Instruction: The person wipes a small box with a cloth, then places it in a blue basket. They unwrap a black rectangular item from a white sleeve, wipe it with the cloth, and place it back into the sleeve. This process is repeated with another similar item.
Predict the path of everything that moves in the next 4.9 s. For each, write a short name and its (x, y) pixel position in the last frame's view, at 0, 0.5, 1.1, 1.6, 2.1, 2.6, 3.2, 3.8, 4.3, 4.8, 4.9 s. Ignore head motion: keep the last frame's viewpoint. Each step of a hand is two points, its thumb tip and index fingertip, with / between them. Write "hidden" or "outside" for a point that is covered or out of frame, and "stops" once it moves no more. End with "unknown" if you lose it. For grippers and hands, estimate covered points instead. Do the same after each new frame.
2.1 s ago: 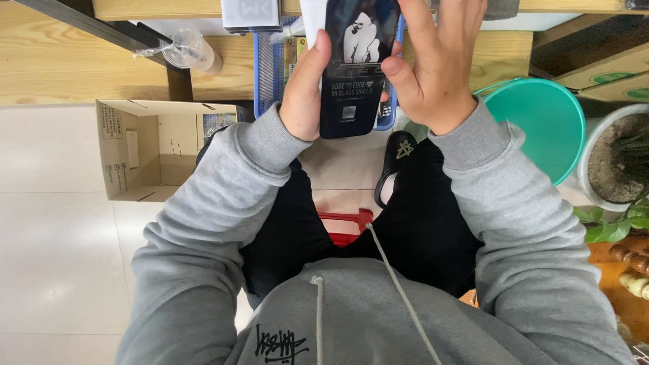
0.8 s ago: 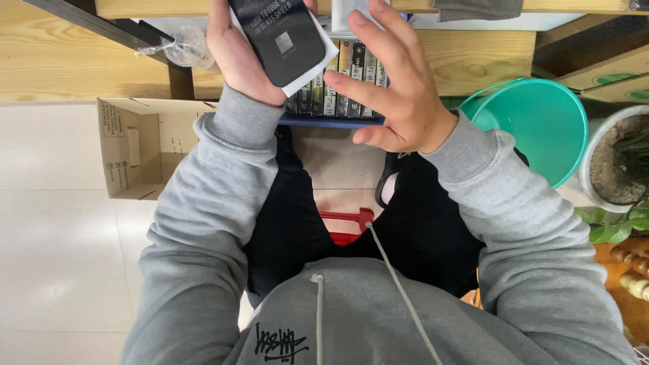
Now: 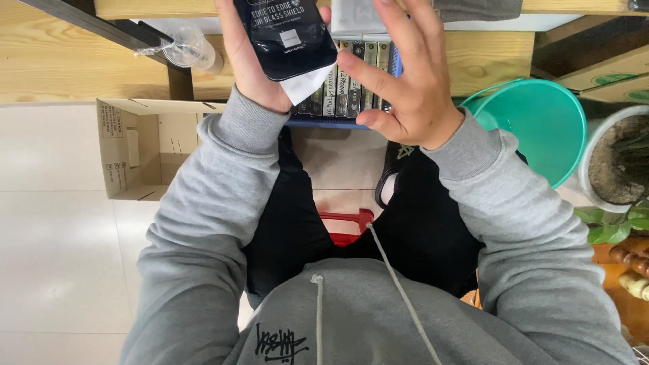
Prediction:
black glass screen protector: (281, 14) (306, 20) (354, 47) (375, 52) (381, 56) (427, 52) (425, 49) stops
white protective sleeve: (302, 86) (294, 68) (326, 42) (355, 44) (363, 35) (336, 29) (344, 30) (346, 32) (347, 37) (350, 41) (350, 41)
left hand: outside outside (339, 55)/outside (384, 111)/outside (389, 112)/(359, 0) (343, 35)/outside (335, 31)/(341, 4) (337, 34)/(344, 5) (339, 34)/(346, 10) (342, 28)/(353, 14) (342, 27)/(355, 18)
right hand: (363, 121)/(340, 60) (353, 140)/(327, 83) (375, 121)/(340, 69) (400, 91)/(388, 22) (400, 62)/outside (485, 0)/(407, 15) (496, 13)/(404, 21) (488, 2)/(408, 5) (490, 2)/(408, 11) (488, 9)/(416, 14) (489, 11)/(414, 15)

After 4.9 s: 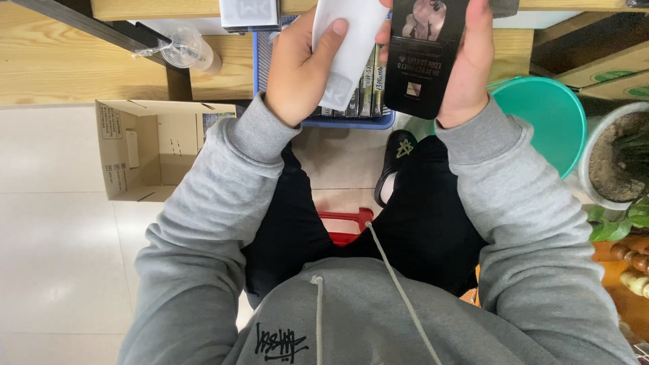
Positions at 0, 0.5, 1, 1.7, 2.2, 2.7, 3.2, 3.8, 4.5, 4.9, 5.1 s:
black glass screen protector: (421, 46) (419, 45) (429, 43) (419, 49) (415, 53) (412, 58) (421, 53) (423, 42) (399, 24) (391, 25) (388, 27)
white protective sleeve: (348, 41) (348, 40) (358, 29) (359, 45) (357, 45) (356, 44) (354, 39) (344, 83) (349, 47) (355, 46) (358, 45)
left hand: (340, 27)/(353, 18) (351, 35)/(356, 34) (355, 44)/(347, 41) (344, 48)/(343, 40) (345, 51)/(342, 41) (346, 56)/(344, 43) (346, 52)/(348, 38) (356, 45)/(355, 36) (349, 43)/(346, 37) (351, 45)/(351, 38) (353, 47)/(354, 39)
right hand: (486, 9)/(411, 13) (484, 7)/(408, 7) (494, 11)/outside (461, 31)/outside (446, 38)/outside (436, 42)/outside (459, 31)/outside (485, 3)/(434, 2) outside outside outside

